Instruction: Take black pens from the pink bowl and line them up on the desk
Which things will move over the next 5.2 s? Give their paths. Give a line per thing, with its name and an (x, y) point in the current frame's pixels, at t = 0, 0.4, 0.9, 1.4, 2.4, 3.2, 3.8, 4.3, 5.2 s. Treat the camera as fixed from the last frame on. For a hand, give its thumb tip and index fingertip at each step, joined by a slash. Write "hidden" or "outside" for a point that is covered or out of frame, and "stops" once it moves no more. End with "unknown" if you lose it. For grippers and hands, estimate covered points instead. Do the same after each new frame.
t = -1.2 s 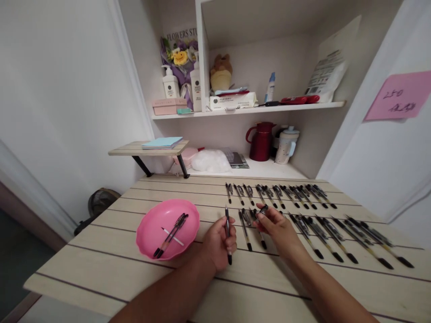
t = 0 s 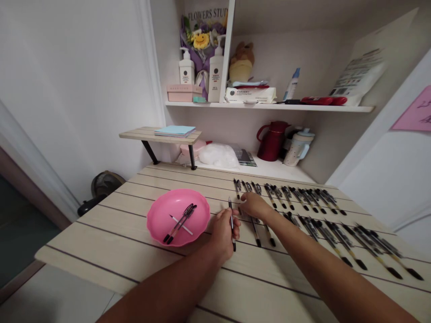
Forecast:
black pen: (232, 224) (241, 234) (242, 234) (242, 236) (234, 226) (234, 224) (231, 220) (234, 219) (234, 212)
black pen: (178, 223) (178, 223) (178, 223) (178, 223) (178, 223) (178, 223) (178, 223) (178, 223) (187, 213)
clear and black pen cap: (189, 210) (189, 210) (189, 210) (189, 210) (189, 210) (189, 210) (189, 210) (189, 210) (199, 192)
left hand: (232, 208)/(236, 212) (247, 216)/(247, 219) (248, 216)/(252, 224) (249, 218)/(252, 226) (237, 215)/(239, 212) (238, 215)/(239, 212) (233, 213)/(233, 206) (235, 202)/(235, 202) (199, 211)/(196, 213)
right hand: (243, 207)/(240, 204) (250, 203)/(250, 213) (252, 207)/(248, 215) (251, 210)/(251, 218) (252, 212)/(252, 212) (246, 219)/(247, 221) (264, 214)/(262, 217) (265, 213)/(262, 216) (256, 213)/(254, 219)

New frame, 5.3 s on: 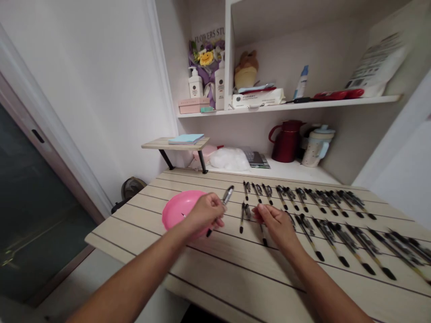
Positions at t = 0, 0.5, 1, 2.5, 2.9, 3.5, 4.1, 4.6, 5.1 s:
black pen: (220, 211) (259, 232) (253, 230) (247, 229) (243, 224) (242, 222) stops
clear and black pen cap: (228, 194) (266, 209) (260, 208) (270, 191) (243, 178) (237, 184) (231, 181) stops
left hand: (225, 210)/(221, 210) (266, 222)/(266, 228) (258, 219)/(259, 227) (249, 216)/(255, 222) (242, 210)/(247, 216) (240, 207)/(245, 213) (244, 208)/(242, 213) (242, 207)/(246, 214) (240, 205)/(247, 213)
right hand: (259, 208)/(254, 216) (263, 202)/(259, 212) (259, 206)/(256, 208) (264, 189)/(266, 189) (240, 182)/(242, 181) (237, 182)/(238, 181) (239, 195)/(246, 203) (242, 195)/(241, 204) (241, 195)/(241, 202)

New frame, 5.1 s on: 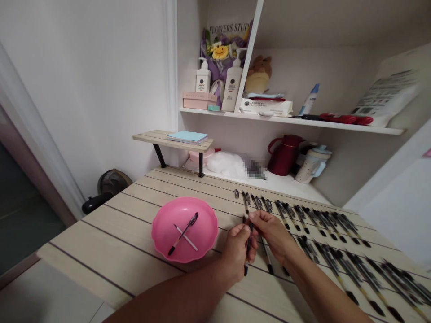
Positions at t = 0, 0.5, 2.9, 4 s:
black pen: (248, 245) (250, 241) (234, 195) (232, 196)
left hand: (250, 225)/(255, 234) (251, 227)/(255, 235) (243, 223)/(239, 217) (239, 223)/(237, 211)
right hand: (252, 213)/(249, 220) (256, 205)/(253, 207) (238, 206)/(238, 209) (267, 245)/(265, 254)

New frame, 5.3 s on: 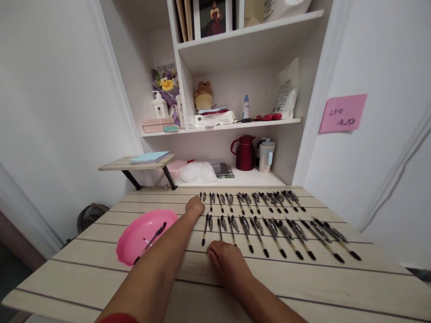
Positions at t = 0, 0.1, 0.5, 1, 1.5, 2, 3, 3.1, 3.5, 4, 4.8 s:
black pen: (151, 242) (151, 242) (151, 242) (151, 242) (163, 217) (217, 246) (213, 244) (213, 243) (210, 255) (215, 259) (213, 259)
clear and black pen cap: (161, 229) (161, 229) (161, 229) (161, 229) (170, 199) (231, 233) (227, 230) (226, 231) (224, 235) stops
right hand: (212, 251)/(210, 258) (212, 251)/(210, 258) (212, 251)/(210, 259) (212, 254)/(211, 264) (210, 249)/(209, 258) (218, 234)/(219, 243) (218, 236)/(225, 243) (218, 235)/(220, 239) (220, 239)/(215, 238) (223, 231)/(222, 234) (221, 235)/(220, 238)

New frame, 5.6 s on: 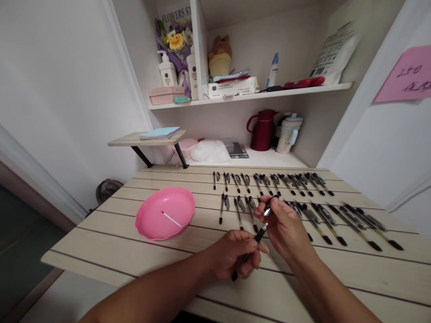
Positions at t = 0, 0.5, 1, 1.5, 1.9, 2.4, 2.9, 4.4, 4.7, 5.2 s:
black pen: (250, 251) (238, 243) (235, 243) (233, 245) (232, 243) (231, 247) hidden (208, 214) stops
clear and black pen cap: (269, 209) (255, 216) (255, 215) (256, 216) (256, 217) (265, 215) (265, 213) (218, 193) stops
left hand: (257, 243)/(267, 252) (250, 230)/(242, 233) (243, 224)/(247, 234) (243, 227)/(242, 230) (241, 226)/(244, 233) (241, 225)/(247, 238) unknown
right hand: (274, 198)/(265, 199) (245, 215)/(247, 218) (243, 215)/(246, 217) (242, 216)/(247, 223) (246, 219)/(241, 213) (251, 212)/(249, 211) (252, 210)/(249, 207) (216, 198)/(218, 197) (216, 199)/(218, 197) (217, 203)/(218, 202)

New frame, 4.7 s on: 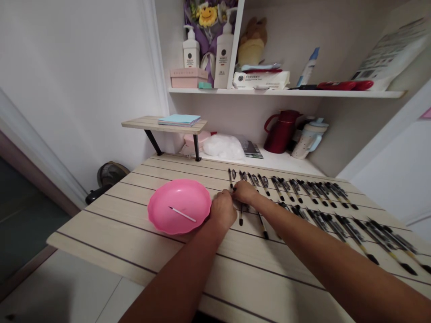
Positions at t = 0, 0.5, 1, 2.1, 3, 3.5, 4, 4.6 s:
black pen: (227, 212) (227, 212) (227, 212) (227, 212) (228, 209) (229, 207) (230, 207) (237, 208)
left hand: (229, 208)/(229, 198) (229, 207)/(229, 199) (230, 207)/(228, 199) (231, 208)/(230, 203) (233, 206)/(231, 203) (234, 206)/(232, 202) (234, 205)/(232, 199) (284, 251)/(268, 255)
right hand: (233, 197)/(235, 195) (235, 201)/(235, 200) (234, 184)/(235, 188) (238, 190)/(239, 191) (246, 228)/(246, 232) (246, 227)/(245, 233) (249, 231)/(246, 236) (283, 261)/(280, 265)

